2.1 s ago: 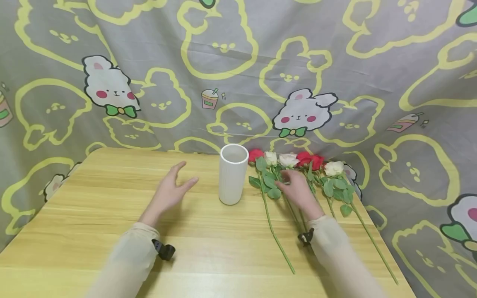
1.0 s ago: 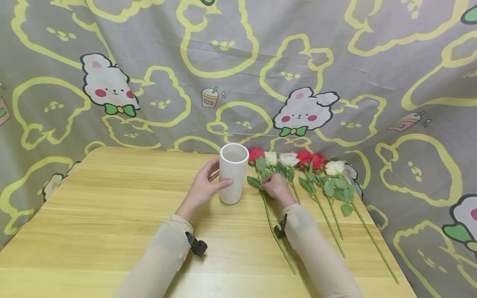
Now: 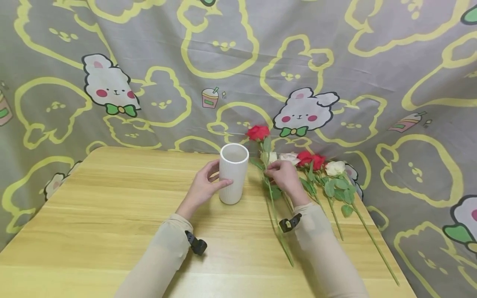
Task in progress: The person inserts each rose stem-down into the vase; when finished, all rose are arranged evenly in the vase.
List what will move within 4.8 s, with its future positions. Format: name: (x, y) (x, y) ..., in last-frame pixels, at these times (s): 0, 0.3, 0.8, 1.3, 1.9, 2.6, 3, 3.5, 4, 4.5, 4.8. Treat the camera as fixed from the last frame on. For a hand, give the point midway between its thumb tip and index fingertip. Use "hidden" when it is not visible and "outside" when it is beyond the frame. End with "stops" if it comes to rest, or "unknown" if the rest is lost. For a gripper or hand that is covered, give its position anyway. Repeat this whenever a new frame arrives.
red rose: (265, 170) (269, 162) (277, 145) (284, 134) (296, 116) (312, 87) (324, 65) (305, 70) (278, 90) (263, 108) (259, 114)
right hand: (267, 171) (269, 162) (278, 146) (285, 135) (297, 115) (317, 82) (332, 60) (313, 63) (282, 88) (264, 108) (261, 115)

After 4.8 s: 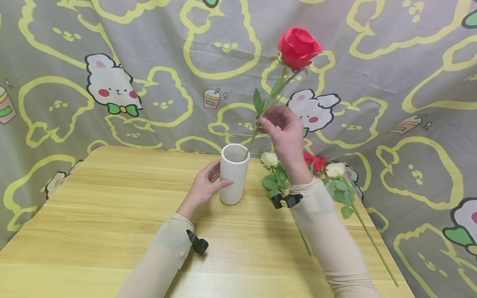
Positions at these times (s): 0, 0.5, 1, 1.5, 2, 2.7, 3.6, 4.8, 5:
red rose: (261, 115) (255, 126) (253, 131) (250, 132) (225, 127) stops
right hand: (263, 116) (257, 126) (256, 131) (264, 136) (280, 150) (291, 170) (285, 185) (283, 191) (283, 191)

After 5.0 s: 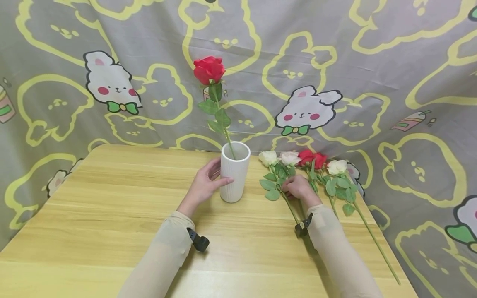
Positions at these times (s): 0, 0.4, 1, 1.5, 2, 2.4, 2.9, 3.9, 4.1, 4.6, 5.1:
cream white rose: (278, 182) (276, 178) (278, 167) (284, 155) (290, 145) (291, 140) (294, 135) (298, 114) (300, 104) (301, 92) (300, 88)
right hand: (284, 189) (283, 185) (283, 175) (288, 161) (291, 151) (293, 146) (294, 140) (298, 116) (300, 108) (302, 94) (304, 86)

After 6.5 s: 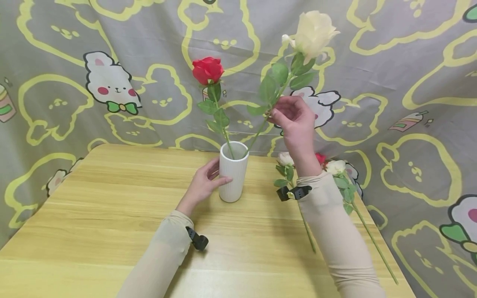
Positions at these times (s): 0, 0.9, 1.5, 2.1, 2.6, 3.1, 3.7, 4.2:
cream white rose: (273, 108) (255, 124) (251, 131) (245, 132) stops
right hand: (275, 106) (257, 125) (253, 134) (259, 137) (276, 144) (292, 157) (300, 174) (299, 182)

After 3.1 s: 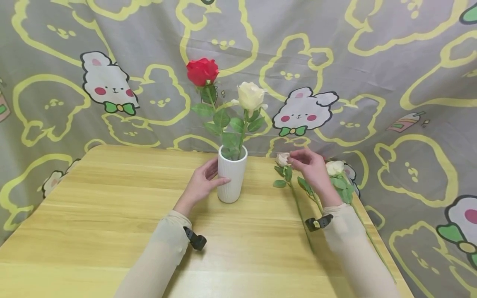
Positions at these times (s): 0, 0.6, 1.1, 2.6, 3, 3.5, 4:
pale pink rose: (290, 183) (290, 183) (290, 183) (290, 182) (293, 175) (292, 169) (292, 163)
right hand: (291, 157) (299, 174) (298, 182) (294, 186) (295, 179) (292, 174) (293, 163)

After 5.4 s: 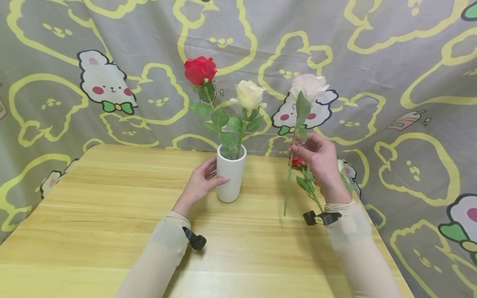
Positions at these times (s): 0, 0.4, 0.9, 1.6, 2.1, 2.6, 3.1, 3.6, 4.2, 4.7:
pale pink rose: (294, 143) (294, 139) (292, 134) (286, 121) (287, 107) (293, 90) (295, 86) (276, 100) (262, 116) (254, 127)
right hand: (294, 143) (295, 139) (293, 134) (284, 122) (287, 109) (296, 88) (297, 84) (277, 100) (262, 117) (255, 129)

